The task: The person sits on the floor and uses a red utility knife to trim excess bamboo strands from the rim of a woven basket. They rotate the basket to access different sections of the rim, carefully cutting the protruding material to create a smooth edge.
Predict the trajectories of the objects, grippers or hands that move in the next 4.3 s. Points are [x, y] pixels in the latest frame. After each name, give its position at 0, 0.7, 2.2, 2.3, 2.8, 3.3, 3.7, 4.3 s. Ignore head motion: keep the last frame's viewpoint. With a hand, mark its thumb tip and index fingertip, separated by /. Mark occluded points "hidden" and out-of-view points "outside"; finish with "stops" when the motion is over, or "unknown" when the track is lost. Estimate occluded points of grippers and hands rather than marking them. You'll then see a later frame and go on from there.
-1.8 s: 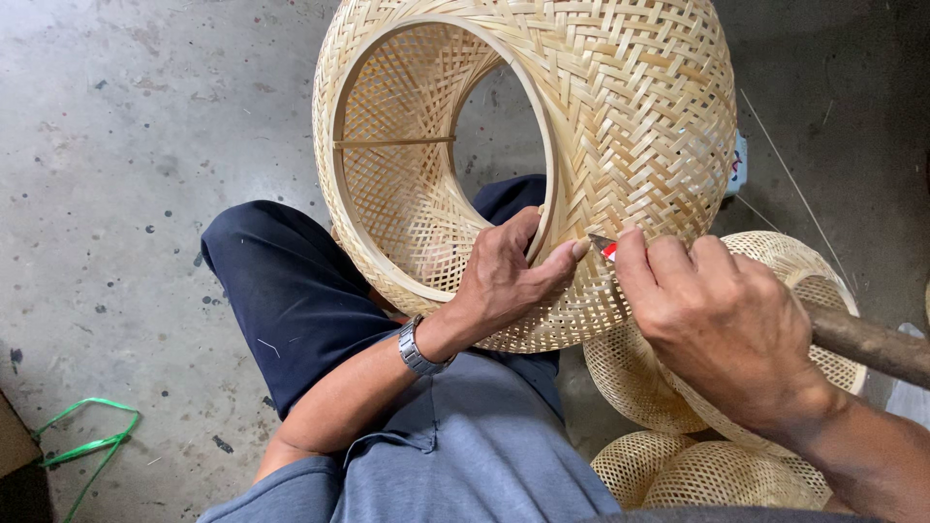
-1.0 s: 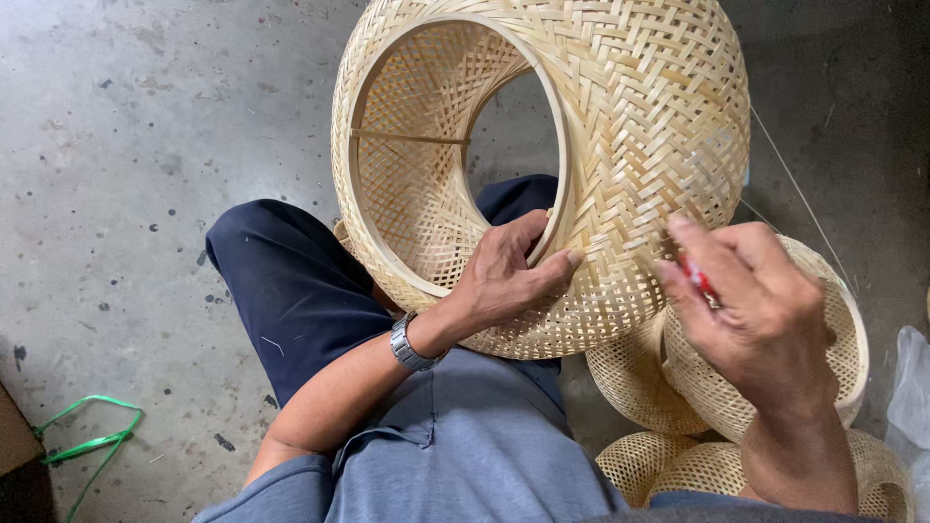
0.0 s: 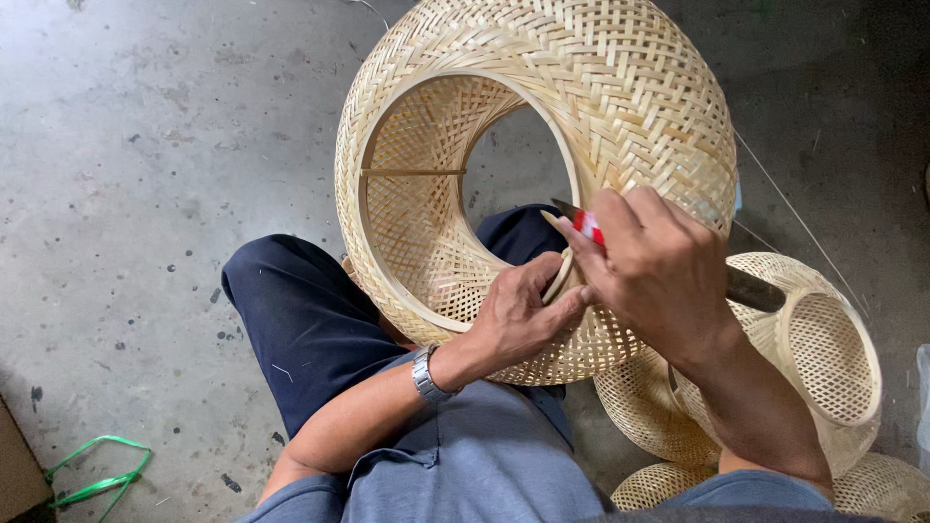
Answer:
woven bamboo basket: [535, 177] [576, 184] [522, 167] [519, 166] [515, 167] [520, 163] [509, 137] [493, 147]
red-taped knife with long wooden handle: [589, 227] [613, 220] [651, 251] [652, 250] [705, 193] [653, 239] [662, 200] [653, 219]
left hand: [589, 290]/[567, 292] [552, 71]/[573, 97] [567, 147]/[587, 128] [565, 146]/[585, 129] [559, 145]/[580, 127] [565, 153]/[584, 133] [548, 164]/[567, 142] [530, 171]/[549, 149]
right hand: [565, 230]/[605, 218] [613, 225]/[640, 204] [619, 270]/[598, 229] [620, 269]/[596, 231] [687, 221]/[698, 156] [609, 267]/[594, 207] [641, 216]/[653, 169] [629, 233]/[638, 160]

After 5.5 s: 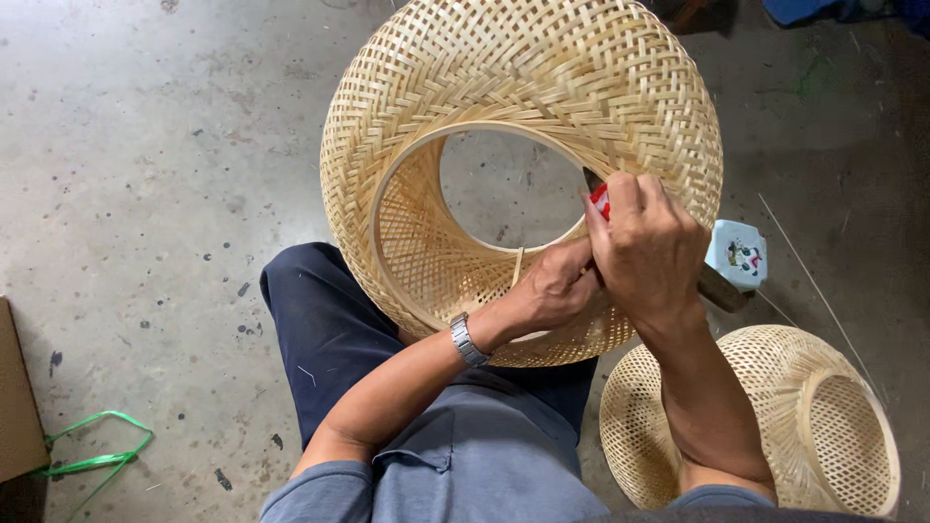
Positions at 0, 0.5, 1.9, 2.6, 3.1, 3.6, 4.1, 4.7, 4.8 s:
woven bamboo basket: [520, 167] [541, 170] [496, 170] [504, 167] [510, 172] [497, 179] [482, 180] stops
red-taped knife with long wooden handle: [600, 200] [619, 221] [607, 220] [655, 226] [580, 219] [597, 231] [613, 217] [623, 201] [617, 200]
left hand: [603, 269]/[610, 263] [526, 151]/[543, 122] [591, 237]/[601, 219] [581, 232]/[588, 223] [583, 262]/[597, 251] [515, 164]/[527, 151] [539, 194]/[551, 176] [544, 200]/[557, 187] [542, 202]/[556, 188]
right hand: [583, 203]/[613, 189] [616, 219]/[622, 173] [596, 228]/[604, 173] [618, 212]/[641, 192] [567, 222]/[591, 214] [585, 228]/[599, 202] [604, 239]/[595, 163] [619, 202]/[642, 204] [617, 204]/[643, 207]

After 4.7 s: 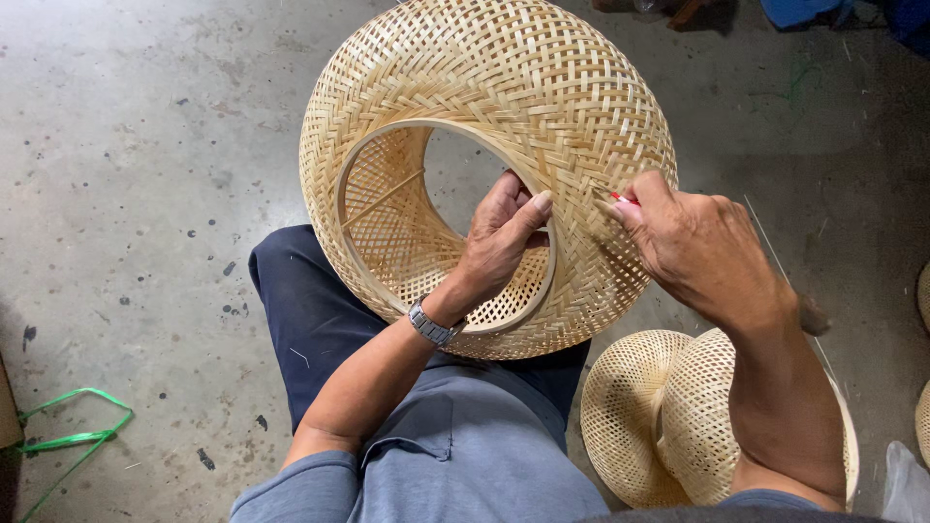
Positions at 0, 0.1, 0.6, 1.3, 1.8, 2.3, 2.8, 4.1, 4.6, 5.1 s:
woven bamboo basket: [488, 174] [487, 174] [486, 172] [489, 170] [487, 168] [489, 168] [501, 170] [513, 177] stops
red-taped knife with long wooden handle: [623, 200] [618, 199] [618, 218] [612, 189] [604, 188] [614, 196] [646, 192] [649, 209] [625, 195] [620, 195]
left hand: [544, 196]/[555, 183] [542, 197]/[555, 183] [540, 194]/[550, 185] [546, 198]/[556, 188] [553, 205]/[564, 188] [554, 205]/[560, 201] [559, 209]/[567, 201] [565, 218]/[577, 203] [587, 230]/[597, 219] [594, 238]/[603, 225]
right hand: [620, 202]/[642, 205] [618, 203]/[642, 208] [602, 233]/[621, 205] [606, 207]/[604, 148] [595, 200]/[594, 138] [597, 201]/[588, 151] [631, 199]/[600, 161] [624, 228]/[595, 191] [620, 218]/[607, 145] [640, 210]/[602, 145]

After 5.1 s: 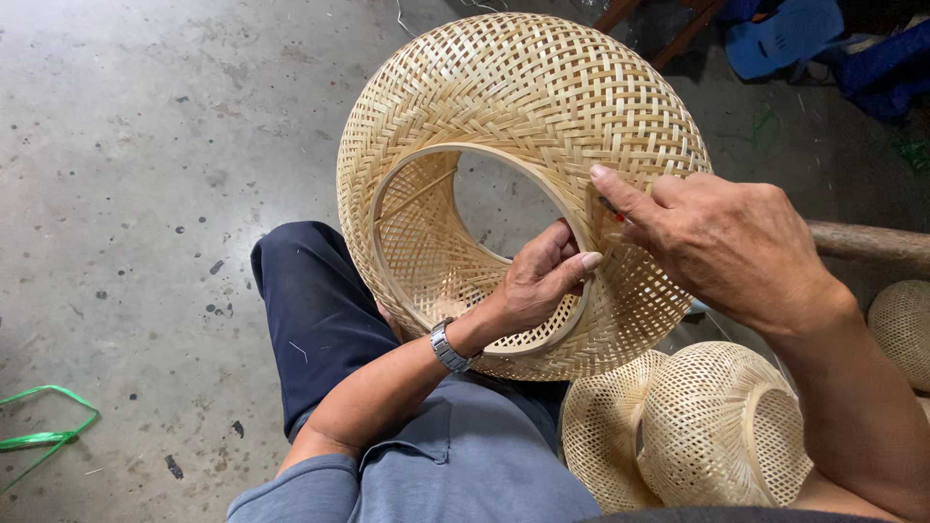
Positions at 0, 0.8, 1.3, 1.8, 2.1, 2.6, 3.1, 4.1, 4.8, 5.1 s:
woven bamboo basket: [523, 192] [527, 191] [523, 189] [525, 191] [524, 192] [524, 193] [522, 195] [517, 198] [511, 229] [535, 218]
red-taped knife with long wooden handle: [620, 216] [640, 217] [681, 205] [647, 212] [674, 189] [614, 198] [677, 192] [700, 243] [615, 343] [613, 361]
left hand: [593, 256]/[600, 246] [592, 259]/[603, 243] [587, 253]/[594, 242] [591, 259]/[597, 248] [593, 265]/[603, 246] [595, 268]/[608, 243] [590, 263]/[598, 249] [572, 188]/[574, 197] [539, 198]/[538, 208] [539, 211]/[528, 219]
right hand: [637, 231]/[606, 171] [628, 234]/[595, 200] [641, 233]/[617, 181] [622, 247]/[592, 195] [624, 216]/[614, 159] [616, 221]/[601, 158] [641, 213]/[624, 166] [662, 234]/[661, 210] [588, 326]/[606, 304] [596, 345]/[586, 346]

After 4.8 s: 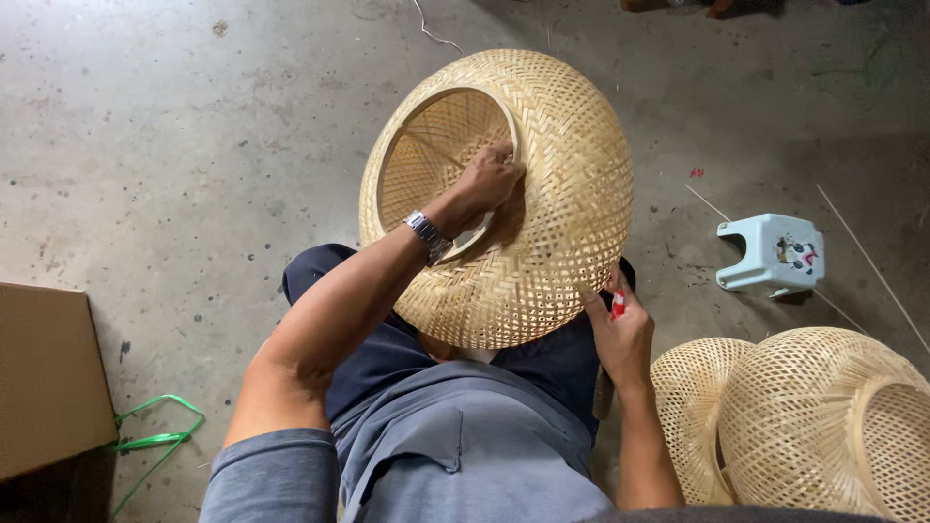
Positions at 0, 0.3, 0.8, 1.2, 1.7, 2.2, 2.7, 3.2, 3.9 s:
woven bamboo basket: [497, 198] [521, 183] [514, 164] [505, 162] [504, 157] stops
red-taped knife with long wooden handle: [618, 304] [630, 325] [609, 227] [571, 217] [572, 216] [575, 220] [566, 224] [601, 223] [592, 223]
left hand: [522, 162]/[525, 173] [521, 175]/[517, 186] [539, 205]/[535, 198] [542, 215]/[536, 202] stops
right hand: [583, 288]/[609, 265] [609, 309]/[601, 312] [607, 241]/[608, 197] [577, 236]/[583, 205] [590, 222]/[602, 218] [573, 239]/[582, 209] [561, 244]/[563, 183] [584, 224]/[579, 185] [562, 239]/[550, 204]

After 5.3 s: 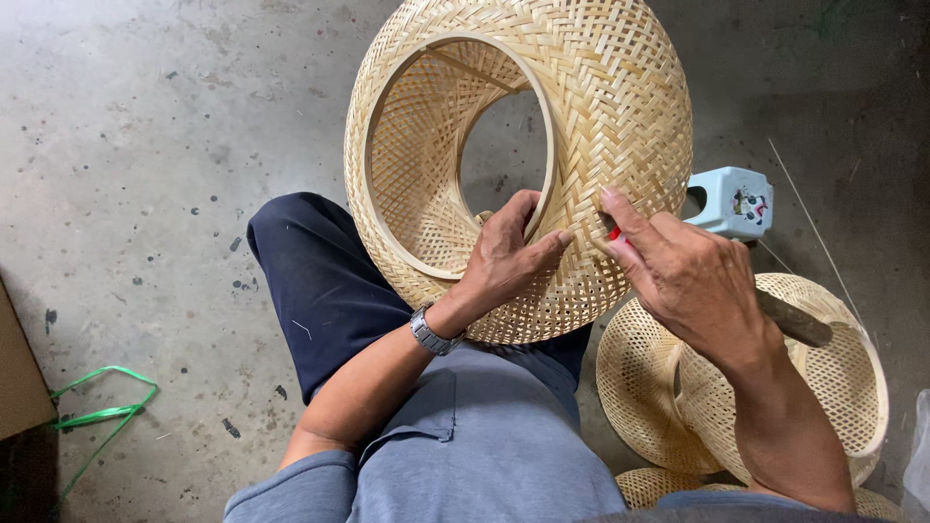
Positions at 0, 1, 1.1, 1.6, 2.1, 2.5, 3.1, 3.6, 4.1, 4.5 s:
red-taped knife with long wooden handle: [615, 234] [579, 232] [577, 230] [582, 227] [628, 202] [609, 207] [617, 212] [598, 208] stops
left hand: [567, 230]/[557, 210] [515, 157]/[579, 177] [514, 151]/[581, 168] [510, 142]/[575, 157] [567, 175]/[573, 155] stops
right hand: [610, 252]/[606, 193] [572, 247]/[582, 184] [565, 240]/[578, 172] [567, 227]/[569, 184] [622, 215]/[619, 157] [607, 229]/[596, 161] [608, 215]/[587, 169] [603, 231]/[587, 174] [605, 232]/[589, 168] [603, 232]/[594, 165]

